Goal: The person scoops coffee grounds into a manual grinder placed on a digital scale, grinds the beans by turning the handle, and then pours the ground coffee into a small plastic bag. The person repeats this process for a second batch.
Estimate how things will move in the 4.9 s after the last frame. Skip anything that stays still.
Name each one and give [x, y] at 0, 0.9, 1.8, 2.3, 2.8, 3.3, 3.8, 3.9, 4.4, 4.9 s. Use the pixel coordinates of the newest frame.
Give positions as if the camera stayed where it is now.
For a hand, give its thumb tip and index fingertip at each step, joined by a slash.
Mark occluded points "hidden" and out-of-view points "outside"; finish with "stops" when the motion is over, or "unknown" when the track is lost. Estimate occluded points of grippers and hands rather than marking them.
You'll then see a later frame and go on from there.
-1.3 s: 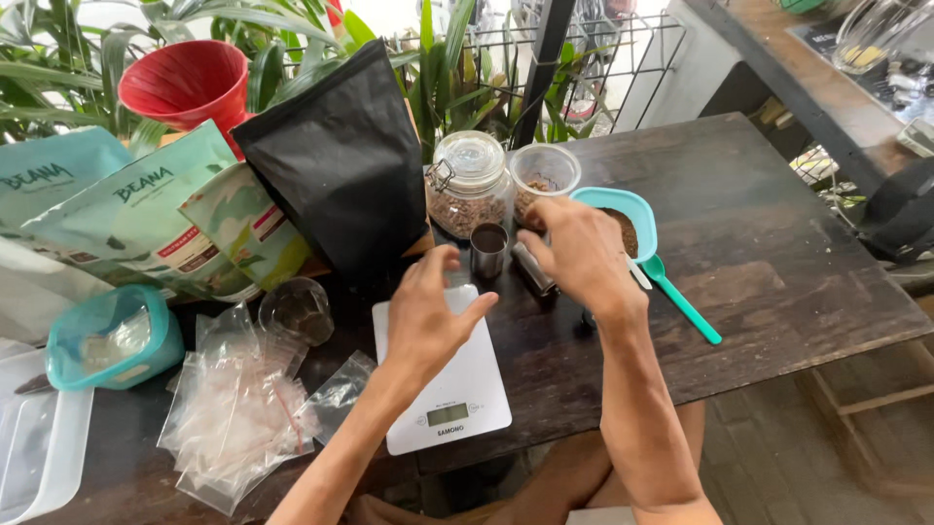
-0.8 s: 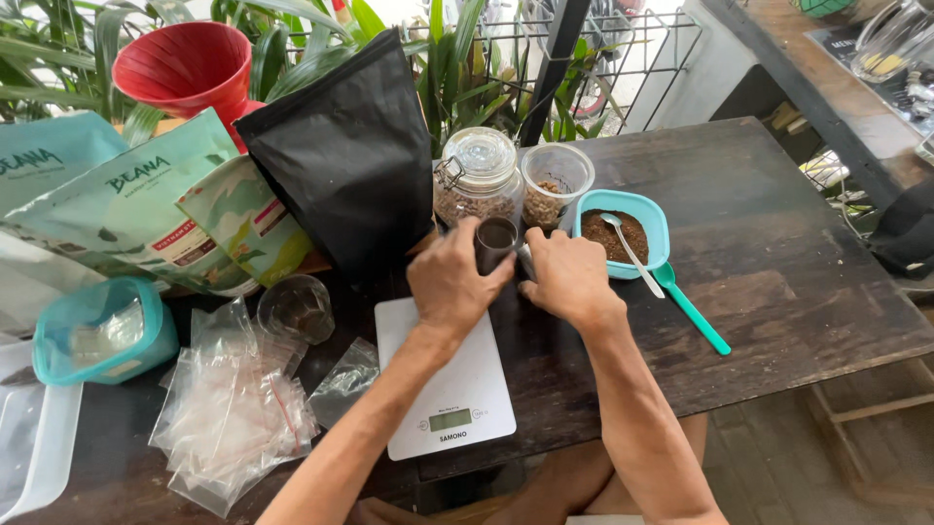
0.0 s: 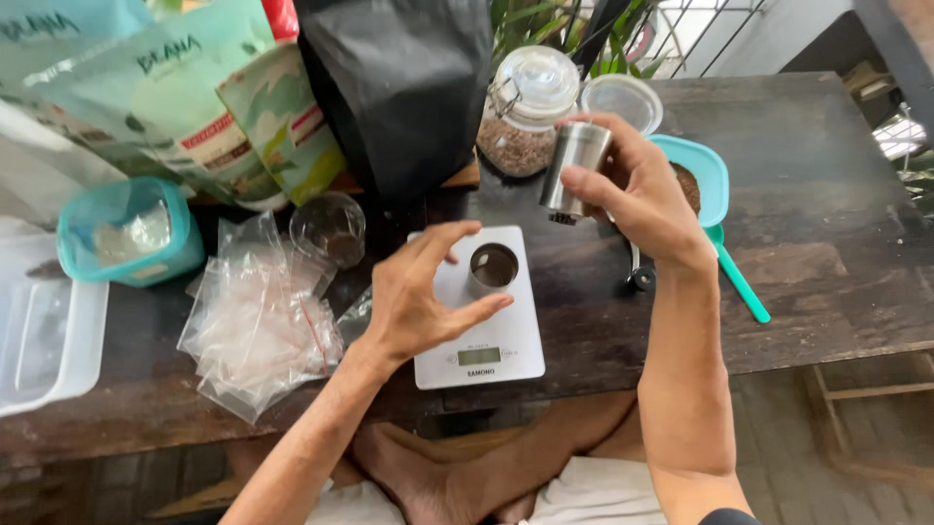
steel grinder catch cup: [493, 270] [474, 284] [479, 283] [475, 285] [490, 287] stops
steel cylindrical grinder body: [575, 172] [495, 255] [494, 261] [497, 255] stops
round steel grinder lid: [587, 130] [511, 237] [502, 247] [557, 172] [573, 279] stops
long metal spoon: [693, 218] [693, 218] [693, 218] [693, 218] [693, 218] [693, 218] [690, 205] [692, 194] [763, 204] [756, 204]
left hand: [505, 298]/[480, 231] [500, 288]/[486, 239] [511, 284]/[493, 237] [515, 291]/[490, 227] [444, 210]/[467, 173] [459, 260]/[472, 204] [473, 277]/[483, 206] [473, 274]/[482, 206] [476, 266]/[477, 207] [480, 265]/[480, 209]
right hand: [553, 185]/[560, 124] [483, 284]/[471, 216] [483, 293]/[468, 216] [545, 208]/[540, 147] [560, 293]/[560, 264] [565, 374]/[564, 319] [693, 231]/[705, 206] [703, 214]/[697, 203] [793, 209]/[771, 201] [789, 211]/[767, 204]

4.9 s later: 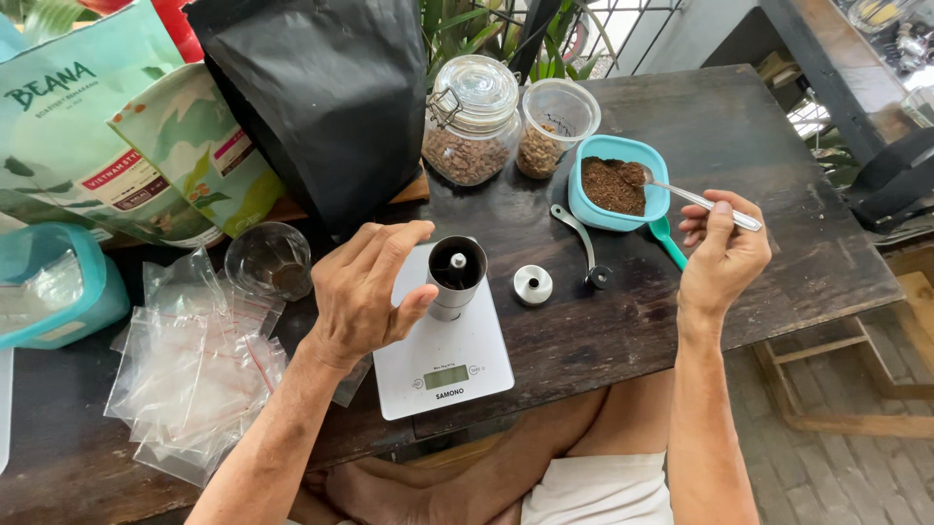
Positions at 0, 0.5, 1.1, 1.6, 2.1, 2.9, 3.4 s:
long metal spoon: [695, 198] [698, 199] [703, 206] [569, 240] [554, 253] [551, 260] [552, 262]
left hand: [432, 291]/[427, 230] [440, 290]/[430, 229] [456, 304]/[438, 231] [462, 301]/[438, 226] [487, 300]/[465, 228] [493, 287]/[471, 239] [493, 287]/[472, 238]
right hand: [725, 202]/[705, 196] [731, 203]/[710, 198] [749, 201]/[719, 206] [642, 224]/[609, 231] [625, 247]/[598, 247] [621, 261]/[601, 256] [624, 265]/[602, 257]

